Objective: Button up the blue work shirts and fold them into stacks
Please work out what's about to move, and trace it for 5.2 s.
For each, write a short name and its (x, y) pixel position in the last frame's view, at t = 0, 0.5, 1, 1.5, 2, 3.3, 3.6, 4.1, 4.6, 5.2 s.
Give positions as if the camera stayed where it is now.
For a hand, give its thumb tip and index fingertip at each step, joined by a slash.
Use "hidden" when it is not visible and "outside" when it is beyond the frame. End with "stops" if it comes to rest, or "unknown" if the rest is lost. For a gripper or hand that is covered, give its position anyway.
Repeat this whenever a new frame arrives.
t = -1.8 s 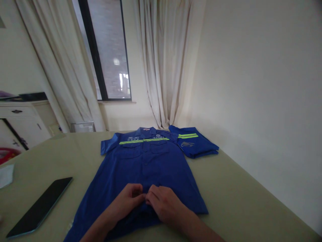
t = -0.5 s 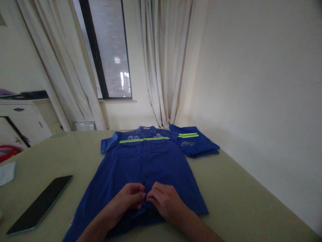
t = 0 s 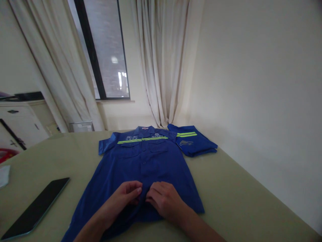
blue work shirt with thin reflective stripes: (141, 167) (142, 167) (142, 167) (142, 166) (142, 167) (142, 172) (143, 172) (143, 174) (145, 180) (146, 180)
left hand: (144, 189)/(144, 187) (147, 196)/(146, 186) (149, 193)/(149, 188) (151, 196)/(151, 196) (151, 198)/(153, 196) (148, 186)/(146, 189) (148, 184)/(147, 187) (151, 203)/(152, 207) (153, 216)/(149, 228) (146, 177)/(148, 179)
right hand: (147, 200)/(149, 199) (149, 194)/(149, 195) (151, 193)/(153, 195) (151, 193)/(153, 197) (152, 195)/(154, 195) (148, 192)/(149, 194) (149, 189)/(148, 192) (152, 183)/(149, 177) (152, 187)/(147, 181) (150, 180)/(149, 181)

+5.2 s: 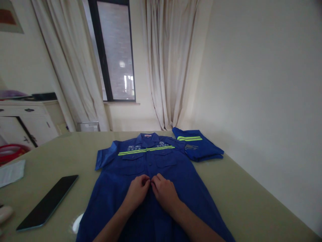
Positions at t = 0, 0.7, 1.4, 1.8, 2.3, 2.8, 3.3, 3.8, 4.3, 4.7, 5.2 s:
blue work shirt with thin reflective stripes: (150, 183) (149, 188) (147, 192) (148, 192) (148, 195) (148, 202) (150, 200) stops
left hand: (150, 180)/(152, 182) (147, 184)/(153, 176) (145, 172)/(145, 175) (147, 170)/(149, 172) (147, 179)/(151, 170) (147, 192)/(152, 181) (147, 166)/(149, 168) (146, 170)/(151, 166) (145, 165)/(148, 163) (149, 165)/(149, 165) (149, 164)/(150, 165)
right hand: (153, 183)/(153, 184) (152, 180)/(151, 173) (150, 177)/(149, 177) (150, 175)/(148, 177) (151, 172)/(150, 175) (151, 168)/(150, 168) (150, 168)/(149, 169) (152, 166)/(153, 167) (151, 167)/(152, 168) (151, 167)/(152, 169) (151, 166)/(149, 167)

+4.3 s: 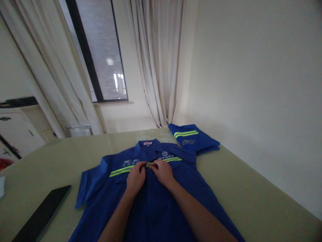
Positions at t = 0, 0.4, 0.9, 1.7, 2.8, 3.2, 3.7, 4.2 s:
blue work shirt with thin reflective stripes: (150, 200) (150, 200) (150, 199) (151, 198) (146, 200) (146, 202) (124, 160) (87, 162)
left hand: (144, 166)/(147, 163) (148, 165)/(148, 164) (148, 164)/(149, 164) (153, 172)/(154, 164) (154, 229)/(163, 223) (152, 231)/(156, 194) (103, 149)/(97, 129) (116, 179)/(117, 169)
right hand: (150, 166)/(151, 167) (150, 166)/(151, 168) (150, 165)/(148, 167) (152, 161)/(152, 161) (185, 162)/(182, 156) (184, 171)/(179, 162) (193, 160)/(191, 153) (188, 156)/(189, 147)

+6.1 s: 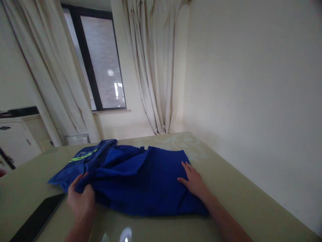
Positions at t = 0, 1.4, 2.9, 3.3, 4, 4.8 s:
blue work shirt with wide reflective stripes: (147, 182) (149, 204) (155, 199) (154, 189) (153, 182) (154, 174)
right hand: (179, 177)/(182, 162) (195, 227)/(187, 210) (198, 164)/(197, 159) (160, 206)/(159, 183) (159, 191)/(163, 190) (148, 229)/(148, 212)

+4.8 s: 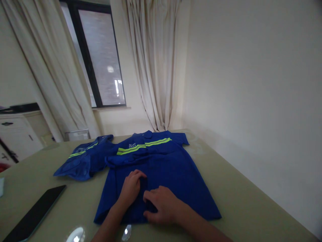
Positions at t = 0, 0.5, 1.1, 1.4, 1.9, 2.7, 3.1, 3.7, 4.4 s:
blue work shirt with wide reflective stripes: (151, 168) (150, 167) (150, 166) (149, 166) (150, 166) (149, 165) (149, 165) (150, 160) (150, 159)
left hand: (137, 177)/(146, 177) (149, 187)/(152, 187) (151, 185)/(154, 184) (150, 184)/(154, 181) (150, 185)/(153, 182) (153, 187)/(154, 187) (153, 184)/(154, 183) (151, 172)/(152, 170) (150, 173)/(153, 171)
right hand: (143, 218)/(144, 202) (153, 190)/(154, 191) (153, 184)/(151, 178) (156, 179)/(152, 175) (156, 181)/(153, 178) (154, 183)/(154, 180) (156, 178)/(154, 177) (154, 169)/(152, 167) (156, 172)/(151, 168)

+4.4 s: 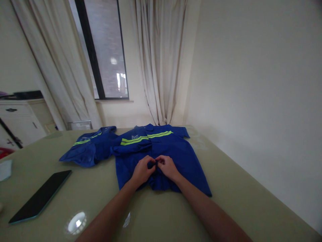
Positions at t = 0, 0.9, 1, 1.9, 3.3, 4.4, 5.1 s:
blue work shirt with wide reflective stripes: (153, 152) (154, 157) (154, 157) (154, 158) (154, 159) (155, 163) (155, 163)
right hand: (159, 164)/(154, 161) (158, 164)/(163, 161) (156, 174)/(157, 164) (159, 161)/(158, 161) stops

